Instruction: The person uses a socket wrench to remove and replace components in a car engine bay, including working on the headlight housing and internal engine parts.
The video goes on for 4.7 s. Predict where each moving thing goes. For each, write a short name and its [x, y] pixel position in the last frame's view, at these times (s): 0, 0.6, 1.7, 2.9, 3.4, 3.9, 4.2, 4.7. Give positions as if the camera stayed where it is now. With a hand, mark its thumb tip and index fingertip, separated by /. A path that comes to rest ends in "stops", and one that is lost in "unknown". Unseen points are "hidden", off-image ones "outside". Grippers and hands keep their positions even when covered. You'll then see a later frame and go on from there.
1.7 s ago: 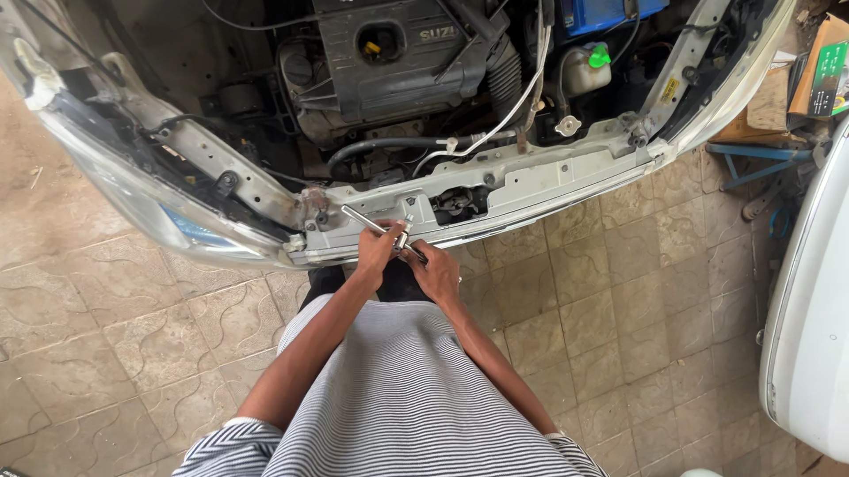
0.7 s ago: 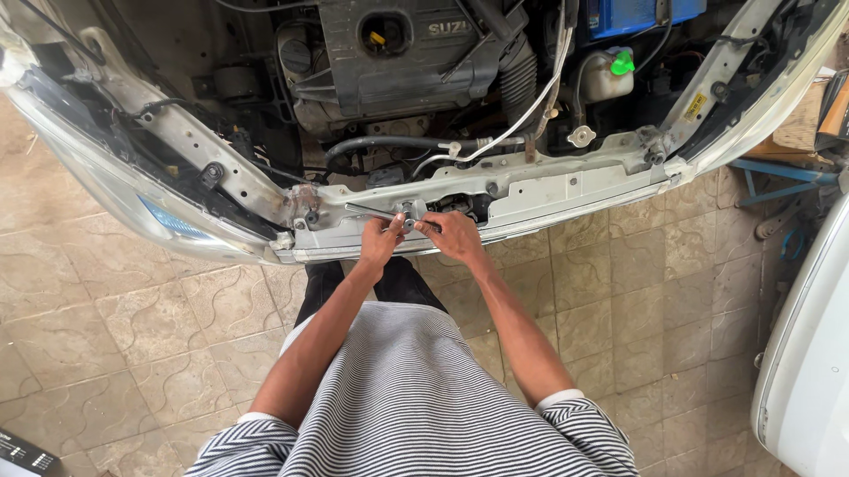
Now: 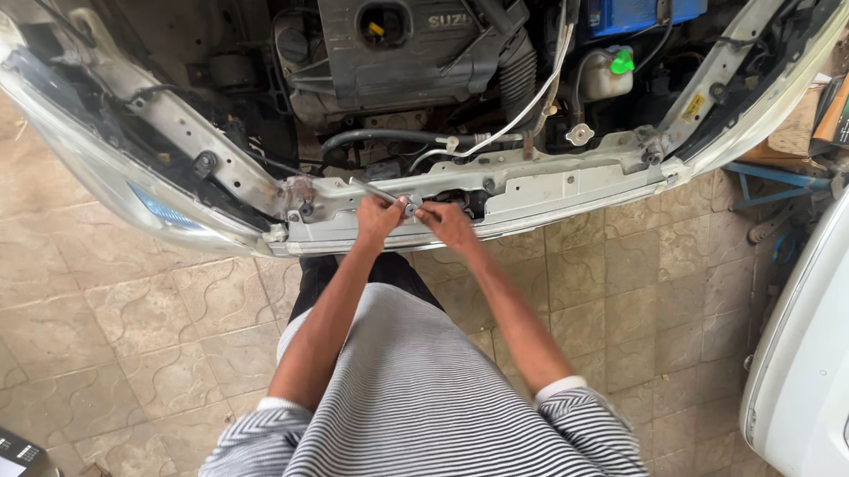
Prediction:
chrome T-handle socket wrench: [405, 207] [390, 218] [410, 195] [416, 193] [426, 211] [444, 249] [353, 271] [277, 259]
left hand: [404, 200]/[401, 210] [390, 208]/[385, 217] [416, 192]/[405, 199] [376, 183]/[374, 174] [354, 180]/[361, 178] [329, 249]/[334, 241] [308, 281]/[318, 272] [231, 293]/[230, 267]
right hand: [416, 213]/[419, 213] [398, 223]/[404, 239] [414, 200]/[406, 202] [420, 194]/[410, 188] [435, 211]/[423, 200] [450, 250]/[437, 240] [349, 276]/[349, 258] [277, 266]/[275, 251]

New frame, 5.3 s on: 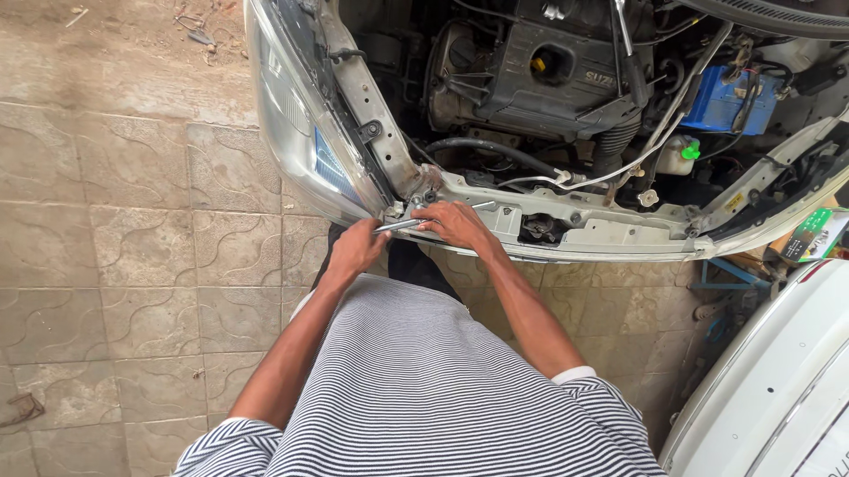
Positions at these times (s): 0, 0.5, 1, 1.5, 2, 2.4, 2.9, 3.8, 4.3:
chrome T-handle socket wrench: [424, 220] [436, 208] [434, 222] [425, 224] [428, 205] [429, 208] [425, 223] [402, 133] [386, 131]
left hand: [387, 233]/[377, 226] [408, 232]/[400, 234] [408, 230]/[398, 230] [405, 226]/[400, 221] [407, 209]/[417, 197] [418, 195]/[428, 196] [406, 221]/[423, 211] [323, 238]/[329, 229] [324, 267]/[326, 255]
right hand: [417, 228]/[411, 215] [421, 229]/[413, 219] [425, 230]/[419, 219] [424, 230]/[417, 218] [429, 212]/[425, 203] [433, 211]/[425, 201] [429, 232]/[426, 220] [405, 116]/[389, 116] [379, 127]/[379, 117]

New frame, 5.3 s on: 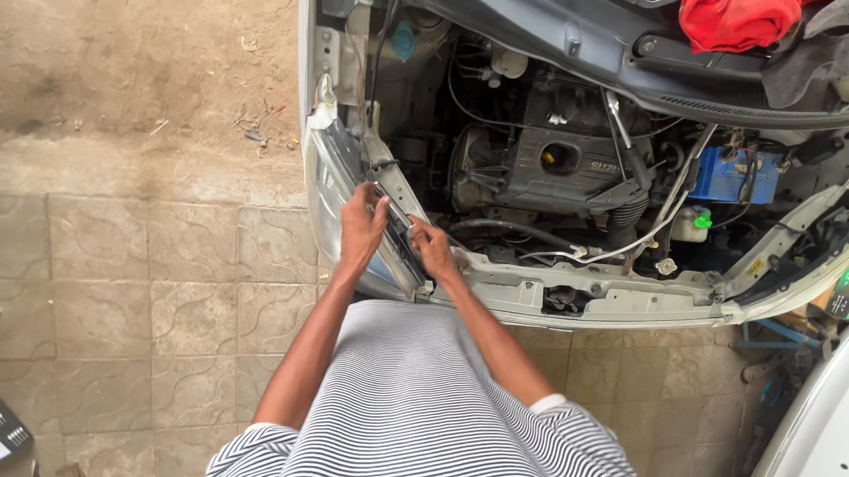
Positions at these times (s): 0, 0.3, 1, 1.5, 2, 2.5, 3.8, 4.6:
left hand: [387, 196]/[374, 183] [411, 191]/[405, 181] [401, 194]/[389, 164] [412, 185]/[410, 154] [429, 188]/[433, 160] [398, 201]/[381, 180] [409, 263]/[403, 280] [421, 256]/[426, 276]
right hand: [413, 226]/[408, 217] [410, 226]/[408, 212] [411, 222]/[409, 214] [407, 226]/[412, 217] [406, 232]/[415, 237] [413, 235]/[412, 213] [419, 217]/[401, 223] [415, 229]/[413, 215]

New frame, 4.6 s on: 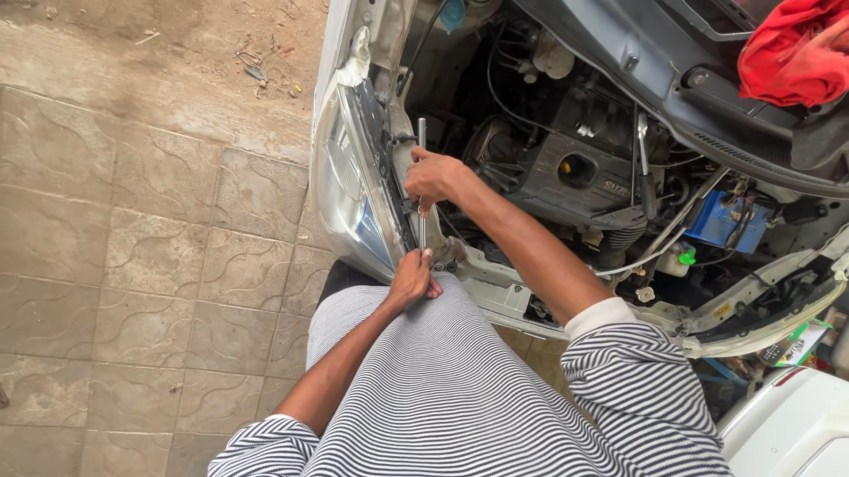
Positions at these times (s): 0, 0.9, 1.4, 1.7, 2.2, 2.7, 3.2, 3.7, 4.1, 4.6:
chrome T-handle socket wrench: [422, 196] [433, 199] [423, 193] [431, 198] [423, 205] [425, 250] [495, 308] [517, 340] [521, 338] [509, 340]
left hand: [427, 246]/[428, 266] [419, 246]/[421, 265] [410, 242]/[415, 264] [402, 238]/[405, 255] [383, 213]/[375, 225] [418, 239]/[392, 246] [479, 318]/[480, 299] [498, 338]/[481, 345] [510, 337]/[500, 332] [499, 327]/[484, 322]
right hand: [427, 218]/[426, 203] [436, 219]/[422, 202] [424, 216]/[419, 200] [425, 217]/[422, 202] [421, 210]/[420, 199] [428, 263]/[426, 238] [492, 315]/[482, 303] [518, 344]/[509, 336] [519, 333]/[500, 334] [511, 336]/[497, 340]

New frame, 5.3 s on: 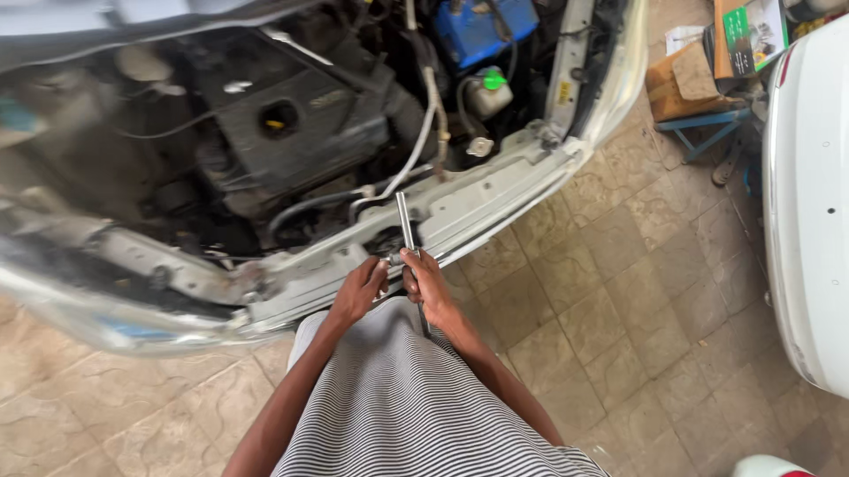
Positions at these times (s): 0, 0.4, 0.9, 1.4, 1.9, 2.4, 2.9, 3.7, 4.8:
chrome T-handle socket wrench: [413, 258] [502, 231] [511, 188] [509, 185] [511, 181] [510, 192] [496, 195] [504, 203] [430, 227]
left hand: [383, 263]/[385, 274] [386, 279]/[389, 288] [356, 303]/[356, 306] [345, 330]/[347, 332] [346, 333]/[348, 334] [350, 332]/[353, 332] [358, 323]/[364, 325] [364, 312]/[368, 314] [354, 318]/[357, 318]
right hand: [405, 251]/[408, 264] [496, 224]/[490, 228] [501, 188]/[504, 186] [498, 187]/[502, 179] [495, 191]/[492, 182] [492, 195]/[491, 185] [486, 194]/[491, 180] [489, 190]/[498, 189] [423, 224]/[408, 222]

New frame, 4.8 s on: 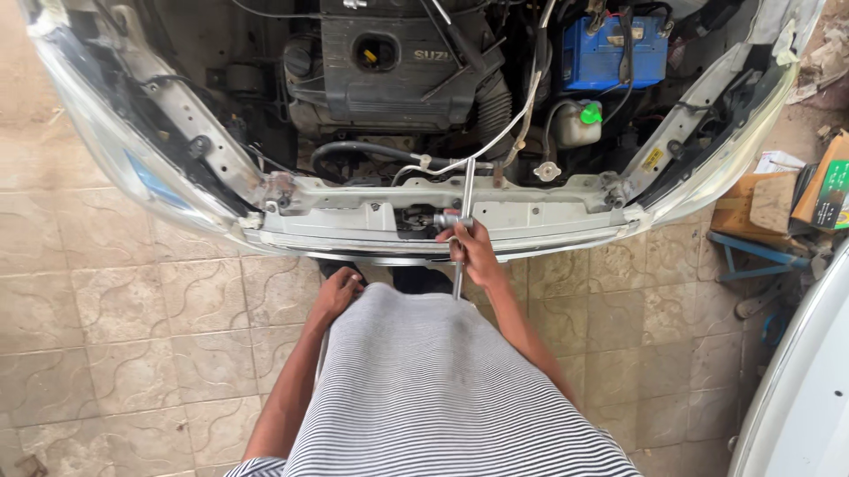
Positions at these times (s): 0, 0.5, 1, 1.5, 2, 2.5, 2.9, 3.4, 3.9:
chrome T-handle socket wrench: [464, 228] [389, 229] [393, 225] [385, 216] [379, 203] [381, 208] [382, 209] [375, 216] [378, 235]
left hand: [355, 277]/[357, 279] [320, 211]/[331, 209] [368, 233]/[357, 234] [366, 228]/[356, 228] [362, 208]/[355, 209] [363, 209]/[357, 207] [365, 207]/[362, 204] [364, 204]/[365, 203] [365, 237]/[358, 233]
right hand: [459, 223]/[446, 213] [381, 237]/[399, 223] [376, 237]/[399, 223] [372, 223]/[393, 213] [371, 203]/[390, 204] [374, 208]/[391, 214] [378, 209]/[397, 227] [373, 219]/[374, 242] [376, 238]/[398, 242]

